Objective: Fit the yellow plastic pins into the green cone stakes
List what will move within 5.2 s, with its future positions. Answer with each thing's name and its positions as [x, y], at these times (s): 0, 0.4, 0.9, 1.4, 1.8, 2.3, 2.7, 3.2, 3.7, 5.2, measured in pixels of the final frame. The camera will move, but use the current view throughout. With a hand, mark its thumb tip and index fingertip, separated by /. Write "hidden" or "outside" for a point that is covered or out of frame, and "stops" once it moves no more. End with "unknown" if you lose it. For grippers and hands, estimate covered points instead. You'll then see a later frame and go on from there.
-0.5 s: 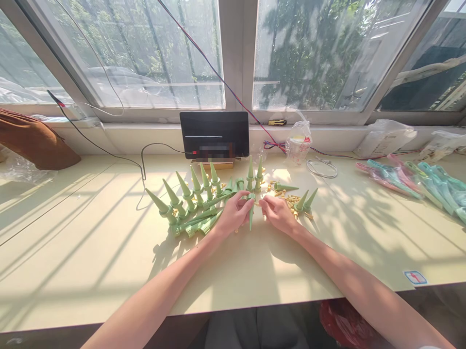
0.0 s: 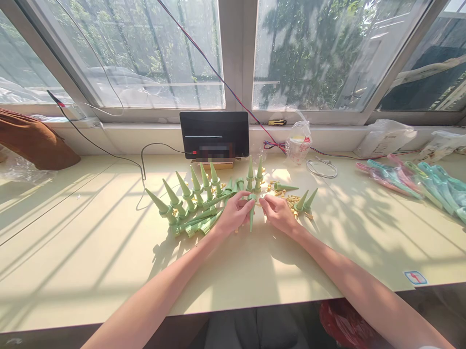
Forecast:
green cone stake: [252, 212] [248, 209] [247, 206] [247, 206] [247, 206] [249, 210] [249, 210] [250, 211] [251, 208] [249, 197]
right hand: [260, 199]/[269, 212] [263, 197]/[265, 204] [265, 193]/[278, 208] [258, 204]/[255, 197] [257, 204]/[255, 203] [258, 205]/[256, 205] [258, 205]/[257, 209] [260, 203]/[261, 212] [260, 202]/[262, 211] [259, 200]/[258, 198]

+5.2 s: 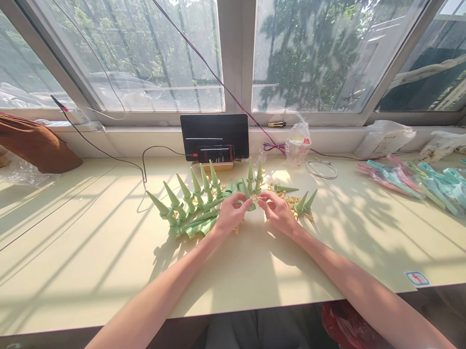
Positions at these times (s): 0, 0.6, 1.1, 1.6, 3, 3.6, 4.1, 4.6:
yellow plastic pin: [256, 199] [258, 202] [259, 204] [261, 206] [256, 205] [258, 208] [258, 210] [255, 204]
left hand: [255, 199]/[249, 204] [257, 203]/[252, 205] [257, 206]/[254, 206] [258, 209]/[258, 208] [257, 202]/[251, 206] [257, 206]/[257, 206] [257, 207]/[260, 206] [254, 202]/[251, 205]
right hand: [259, 201]/[258, 200] [261, 201]/[265, 211] [261, 202]/[272, 212] [263, 203]/[270, 214] [259, 207]/[257, 208] [260, 211]/[261, 214] [260, 212]/[264, 217] [258, 210]/[255, 206]

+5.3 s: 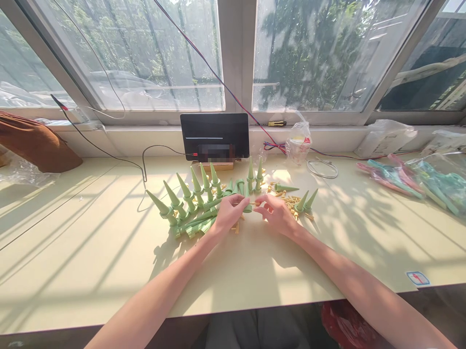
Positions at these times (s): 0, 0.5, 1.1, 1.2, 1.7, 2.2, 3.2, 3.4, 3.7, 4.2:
green cone stake: [247, 202] [250, 200] [254, 200] [255, 200] [255, 199] [256, 200] [257, 201] [257, 201] [256, 200] [250, 198]
left hand: [253, 197]/[250, 206] [256, 200]/[251, 207] [258, 205]/[256, 202] [258, 205]/[256, 202] [259, 207]/[256, 203] [259, 208]/[258, 205] [259, 208]/[258, 204] [259, 209]/[259, 204] [259, 208]/[259, 204] [257, 202]/[255, 201]
right hand: [256, 208]/[256, 206] [258, 205]/[260, 210] [262, 202]/[271, 212] [262, 201]/[273, 211] [262, 201]/[273, 212] [261, 202]/[267, 211] [262, 201]/[262, 207] [261, 201]/[262, 207] [261, 201]/[260, 204] [258, 205]/[255, 200]

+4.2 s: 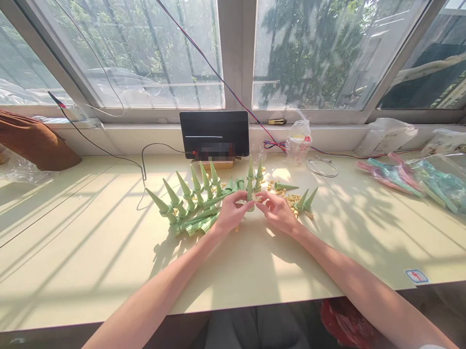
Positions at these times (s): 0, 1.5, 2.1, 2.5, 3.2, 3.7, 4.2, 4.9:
right hand: [258, 204]/[255, 199] [262, 208]/[259, 210] [260, 208]/[259, 211] [258, 203]/[256, 207] [260, 201]/[262, 210] stops

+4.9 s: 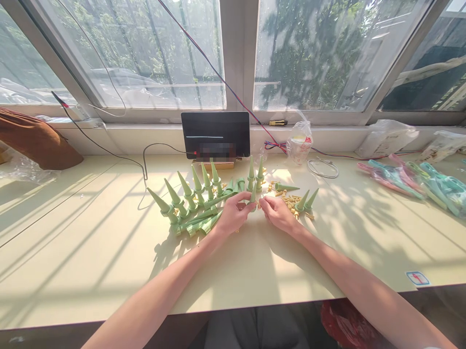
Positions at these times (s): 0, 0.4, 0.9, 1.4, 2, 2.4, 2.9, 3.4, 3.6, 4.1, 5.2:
right hand: [260, 199]/[265, 212] [257, 205]/[255, 200] [257, 206]/[258, 204] [257, 206]/[260, 206] [261, 201]/[268, 210] [262, 200]/[273, 210] [262, 200]/[270, 212] [259, 202]/[259, 203] [258, 205]/[256, 200] [257, 208]/[256, 205] [263, 213]/[267, 218]

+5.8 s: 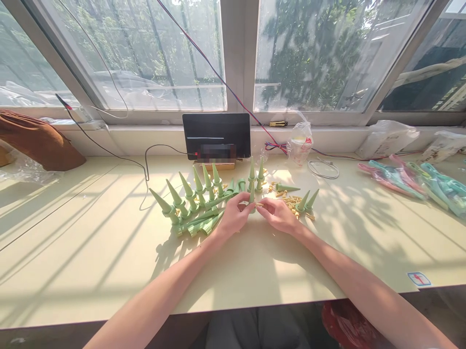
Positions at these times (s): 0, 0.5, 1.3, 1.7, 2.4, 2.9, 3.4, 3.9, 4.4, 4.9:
right hand: [259, 208]/[258, 212] [262, 203]/[265, 213] [261, 199]/[267, 212] [258, 205]/[257, 202] [261, 206]/[262, 210] [263, 201]/[272, 212] [260, 202]/[259, 205] [257, 206]/[253, 205] [258, 204]/[256, 212] [259, 204]/[262, 214]

